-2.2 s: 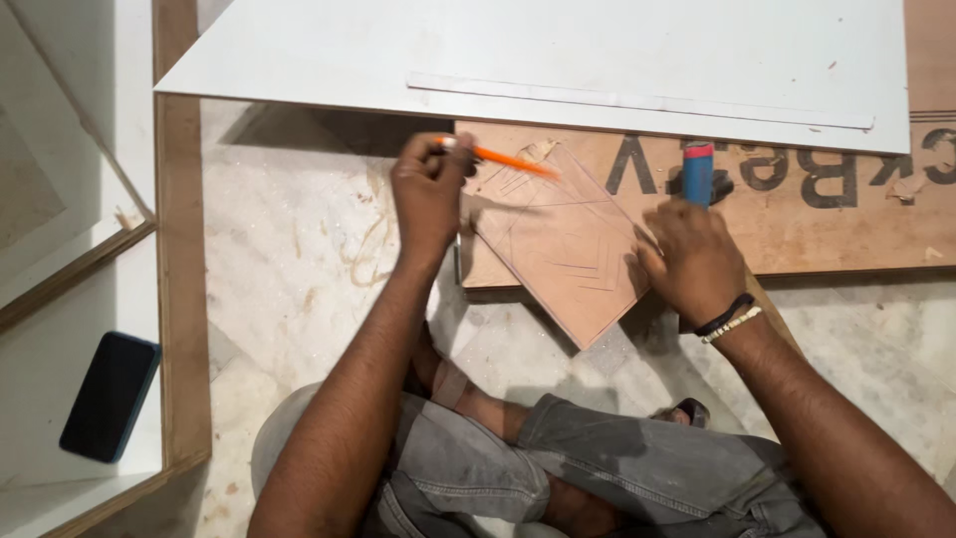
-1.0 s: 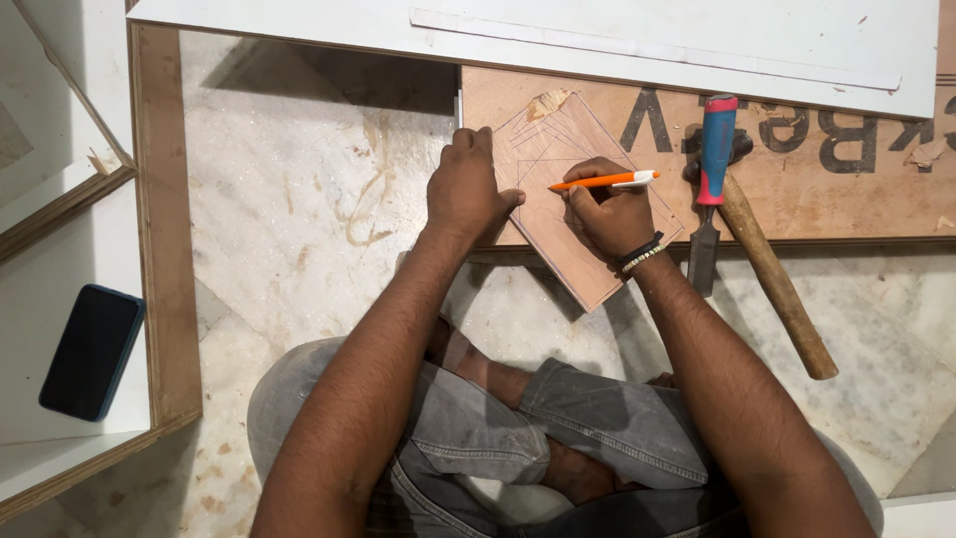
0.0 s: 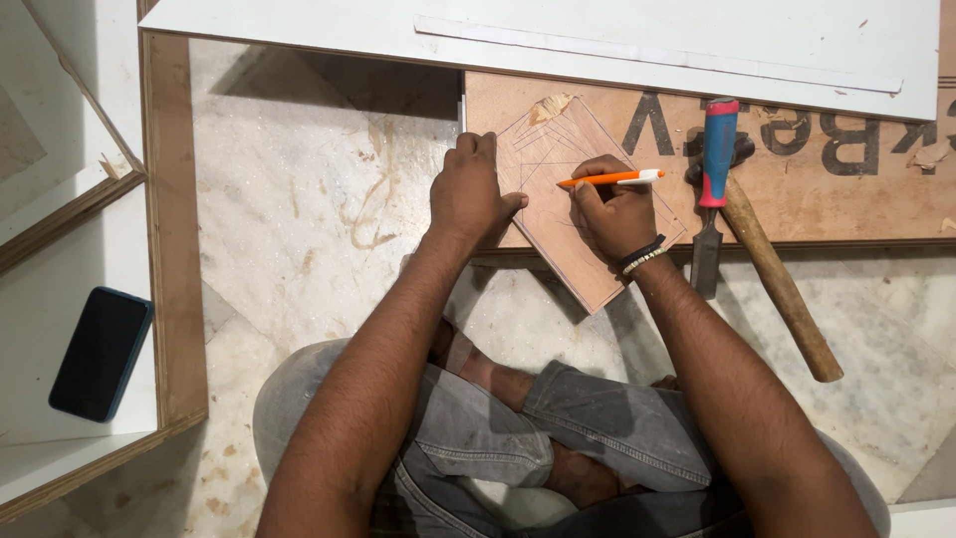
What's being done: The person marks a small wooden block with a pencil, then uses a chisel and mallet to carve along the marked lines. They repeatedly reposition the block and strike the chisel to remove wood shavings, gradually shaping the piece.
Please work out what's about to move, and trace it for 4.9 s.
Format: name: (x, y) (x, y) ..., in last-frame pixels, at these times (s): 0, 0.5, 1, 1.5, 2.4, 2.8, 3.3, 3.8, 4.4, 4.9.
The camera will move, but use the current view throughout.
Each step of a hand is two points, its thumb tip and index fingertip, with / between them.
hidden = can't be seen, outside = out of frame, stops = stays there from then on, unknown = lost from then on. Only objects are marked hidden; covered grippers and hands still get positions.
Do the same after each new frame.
small plywood block: (581, 205) (580, 202) (579, 202) (578, 200) (572, 172) (549, 168) (561, 184) (556, 200) (535, 204) (542, 255)
left hand: (526, 204)/(487, 134) (524, 202)/(487, 131) (522, 202)/(484, 132) (518, 200)/(482, 132) (527, 186)/(480, 113) (541, 294)/(532, 177) (530, 279)/(528, 169) (535, 180)/(492, 124) (516, 174)/(495, 145) (556, 251)/(558, 211)
right hand: (582, 185)/(576, 182) (583, 180)/(579, 173) (584, 179)/(581, 173) (582, 172)/(580, 167) outside (633, 213)/(650, 165) (702, 158)/(707, 149) (585, 241)/(640, 202) (551, 223)/(591, 174) (592, 234)/(595, 202)

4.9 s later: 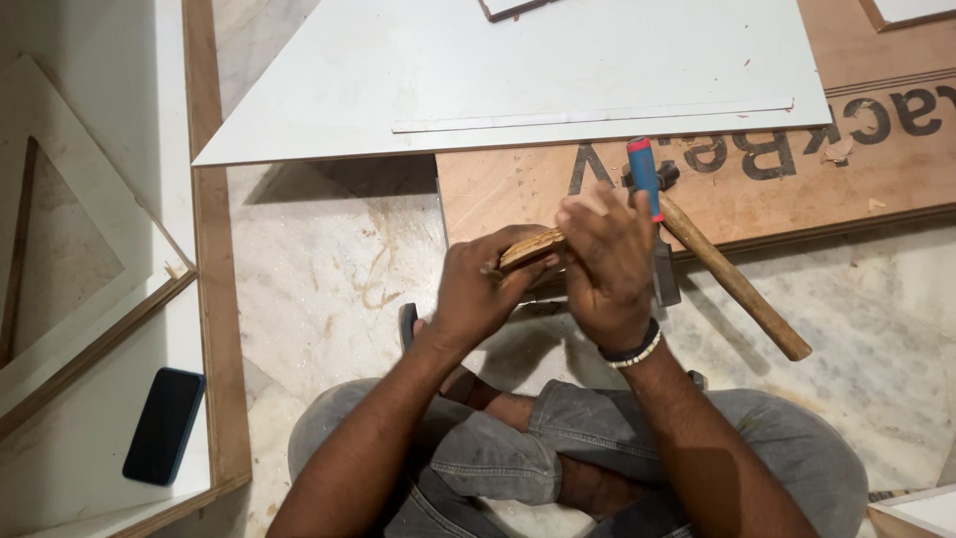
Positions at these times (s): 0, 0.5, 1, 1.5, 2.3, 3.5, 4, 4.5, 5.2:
small plywood block: (530, 262) (436, 226) (444, 219) (472, 220) (462, 221) (472, 226) (479, 212) (481, 223) (478, 225)
chisel with blue and red handle: (653, 220) (644, 221) (653, 182) (639, 150) (653, 150) (650, 155) (631, 166) (643, 162) (646, 167)
left hand: (548, 263)/(544, 234) (525, 214)/(511, 203) (494, 212)/(488, 195) (515, 219)/(513, 214) (509, 219)/(504, 212) (523, 218)/(526, 214) (525, 214)/(520, 207) (532, 220)/(528, 217) (533, 206)/(533, 206)
right hand: (569, 243)/(559, 215) (627, 223)/(650, 199) (642, 196)/(655, 170) (592, 146)/(602, 140) (614, 131)/(607, 153) (610, 135)/(615, 156) (594, 159)/(599, 169) (594, 144)/(601, 168) (604, 150)/(612, 166)

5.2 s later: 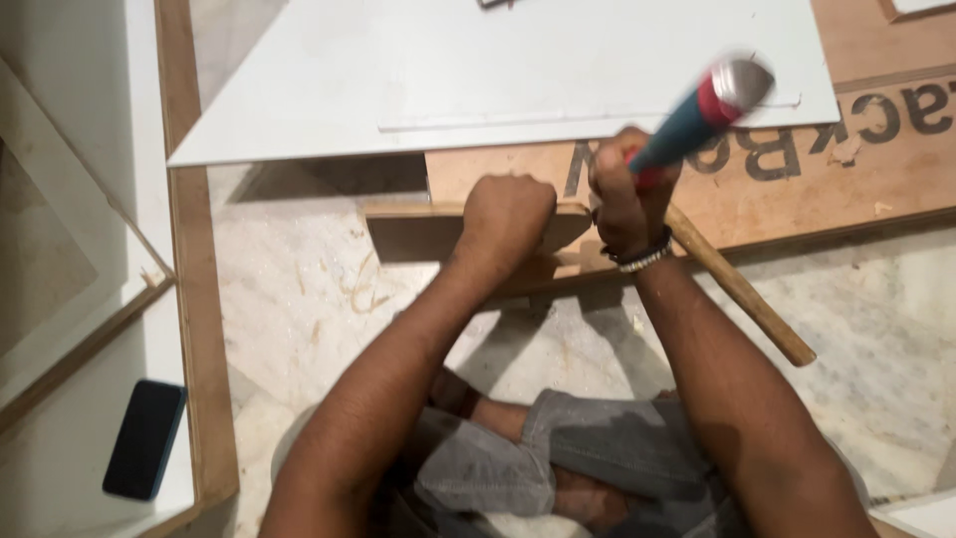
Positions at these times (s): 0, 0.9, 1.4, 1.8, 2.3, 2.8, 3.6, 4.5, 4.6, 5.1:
chisel with blue and red handle: (647, 169) (631, 174) (651, 191) (711, 168) (676, 152) (656, 154) (637, 178) (612, 191) (625, 179) (625, 179)
left hand: (532, 211)/(532, 211) (535, 217)/(537, 216) (523, 229)/(512, 212) (522, 233)/(509, 224) (528, 231)/(511, 220) (531, 233)/(519, 222) (530, 237)/(517, 225) (537, 236)/(531, 235) (536, 243)/(528, 238) (530, 248)/(516, 240)
right hand: (604, 153)/(612, 169) (594, 156)/(603, 178) (607, 179)/(612, 193) (663, 146)/(653, 169) (623, 133)/(623, 154) (616, 139)/(617, 154) (587, 167)/(595, 185) (603, 203)/(610, 181) (600, 163)/(617, 138) (672, 486)/(675, 364)

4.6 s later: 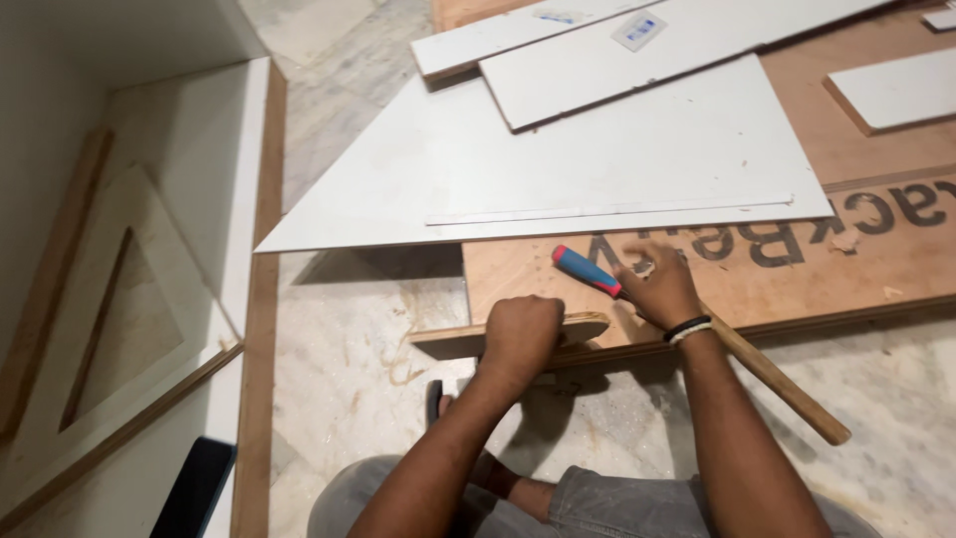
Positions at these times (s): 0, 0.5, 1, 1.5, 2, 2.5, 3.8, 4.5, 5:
small plywood block: (508, 336) (494, 331) (495, 324) (495, 331) (502, 323) (560, 320) (584, 243) (593, 311) (597, 313)
left hand: (557, 334)/(549, 329) (551, 337)/(538, 329) (559, 328)/(539, 317) (556, 334)/(543, 328) (559, 321)/(547, 313) (587, 306)/(567, 271) (630, 306)/(614, 240) (564, 265)/(548, 207) (569, 263)/(541, 212)
right hand: (614, 267)/(628, 247) outside/(662, 430) (659, 531)/(642, 437) (680, 463)/(652, 390) (611, 276)/(601, 260) (610, 278)/(603, 246) (641, 232)/(632, 242) (654, 247)/(660, 201) (670, 237)/(679, 201)

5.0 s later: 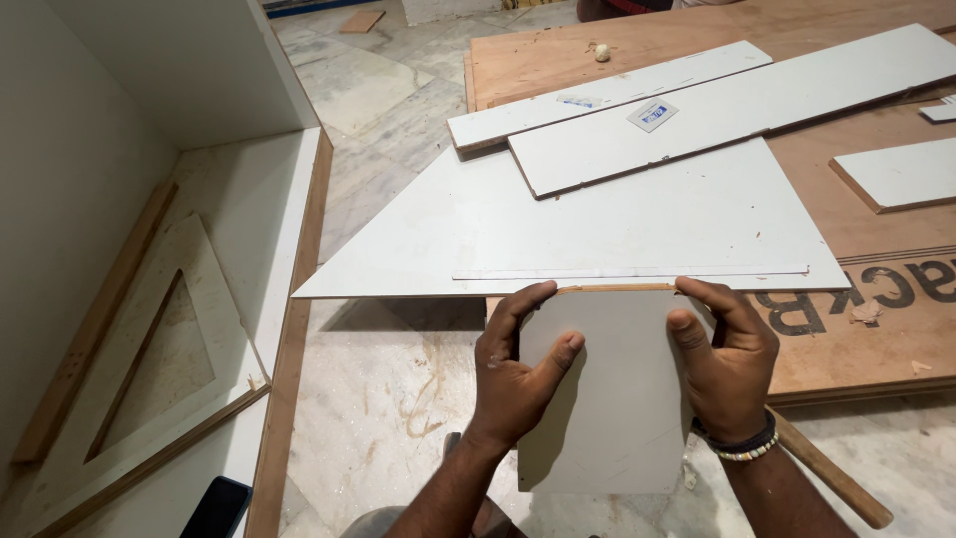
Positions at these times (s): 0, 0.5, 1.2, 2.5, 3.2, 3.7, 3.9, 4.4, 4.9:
small plywood block: (606, 390) (616, 388) (608, 398) (632, 469) (517, 413) (520, 431) (520, 427) stops
chisel with blue and red handle: (644, 349) (644, 349) (644, 349) (644, 349) (633, 392) (691, 331) (670, 335) (639, 340) (639, 353)
left hand: (578, 338)/(552, 291) (579, 357)/(543, 317) (583, 368)/(569, 332) (588, 455)/(564, 432) (535, 397)/(501, 349) (569, 438)/(532, 374) (569, 432)/(531, 371) stops
right hand: (673, 318)/(681, 286) (698, 323)/(709, 301) (663, 354)/(665, 324) (682, 318)/(665, 373) (632, 411)/(640, 386) (654, 328)/(663, 330) (644, 313)/(644, 331) (623, 324)/(617, 340) (620, 337)/(618, 351)

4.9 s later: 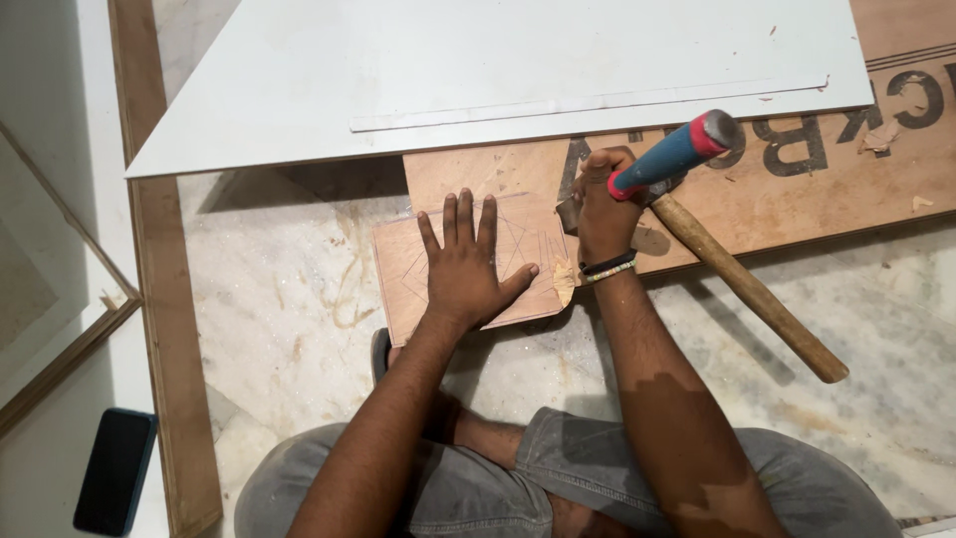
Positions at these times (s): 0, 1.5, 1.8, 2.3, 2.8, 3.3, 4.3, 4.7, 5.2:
small plywood block: (474, 269) (476, 272) (468, 277) (473, 252) (477, 254) (461, 253) (454, 229) stops
chisel with blue and red handle: (627, 184) (681, 181) (668, 174) (655, 185) (674, 184) (661, 186) (648, 186) (679, 189) (661, 185)
left hand: (535, 270)/(484, 197) (536, 296)/(518, 227) (517, 264)/(436, 192) (463, 256)/(405, 206) (465, 257)/(424, 224) (481, 263)/(445, 236) (478, 243)/(450, 220) (471, 238)/(432, 218) (475, 239)/(442, 214)
right hand: (599, 153)/(593, 168) (637, 146)/(630, 166) (625, 141)/(618, 166) (617, 148)/(598, 179) (631, 140)/(603, 171) (636, 148)/(607, 177) (615, 160)/(582, 169) (663, 155)/(624, 164) (630, 152)/(589, 163)

